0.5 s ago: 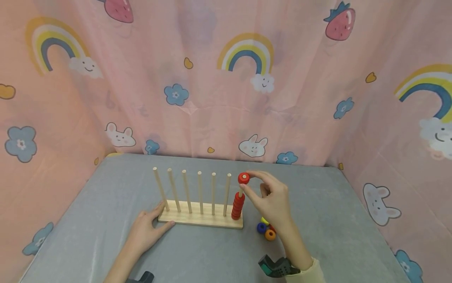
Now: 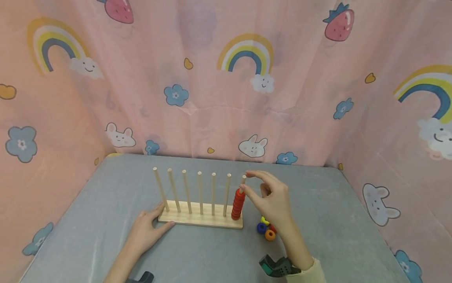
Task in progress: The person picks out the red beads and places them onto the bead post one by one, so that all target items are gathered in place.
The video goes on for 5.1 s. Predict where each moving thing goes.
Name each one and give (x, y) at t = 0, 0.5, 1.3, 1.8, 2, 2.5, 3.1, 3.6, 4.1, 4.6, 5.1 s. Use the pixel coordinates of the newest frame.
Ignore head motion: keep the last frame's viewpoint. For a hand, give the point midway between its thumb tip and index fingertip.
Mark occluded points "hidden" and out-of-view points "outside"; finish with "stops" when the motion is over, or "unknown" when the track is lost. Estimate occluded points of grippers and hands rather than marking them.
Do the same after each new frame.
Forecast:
red wooden bead: (273, 229) (273, 229) (273, 229) (273, 229) (273, 229) (273, 229) (274, 227) (275, 225) (279, 222) (279, 221) (276, 216)
right hand: (249, 180) (253, 182) (282, 202) (280, 217) (280, 220) (280, 224) (279, 227) (280, 225) (283, 221) (283, 219) (281, 214)

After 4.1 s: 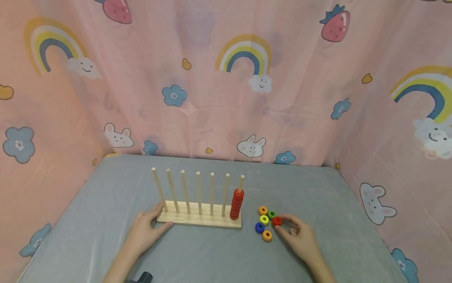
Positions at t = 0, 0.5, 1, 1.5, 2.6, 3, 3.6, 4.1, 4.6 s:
red wooden bead: (277, 222) (277, 220) (275, 215) (267, 202) (252, 177) (245, 174) (241, 177) stops
right hand: (281, 221) (281, 218) (279, 214) (272, 203) (257, 178) (250, 176) (246, 178) stops

